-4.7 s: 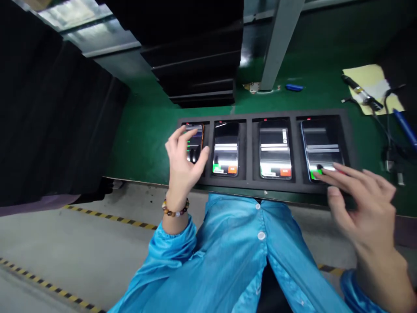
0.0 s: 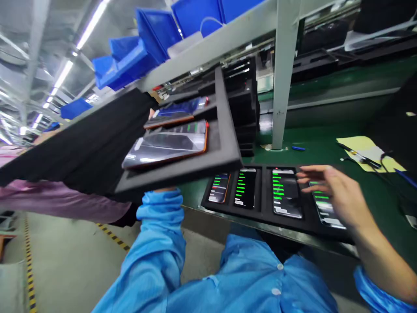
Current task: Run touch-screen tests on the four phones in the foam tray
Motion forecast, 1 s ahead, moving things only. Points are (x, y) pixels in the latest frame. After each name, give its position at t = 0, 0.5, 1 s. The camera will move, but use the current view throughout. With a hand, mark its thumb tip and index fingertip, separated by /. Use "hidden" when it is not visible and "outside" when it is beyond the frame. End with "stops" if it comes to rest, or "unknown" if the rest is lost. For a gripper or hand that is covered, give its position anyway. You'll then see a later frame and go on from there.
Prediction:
right hand: (323, 169)/(302, 171) (321, 208)/(314, 194) (265, 209)/(257, 196)

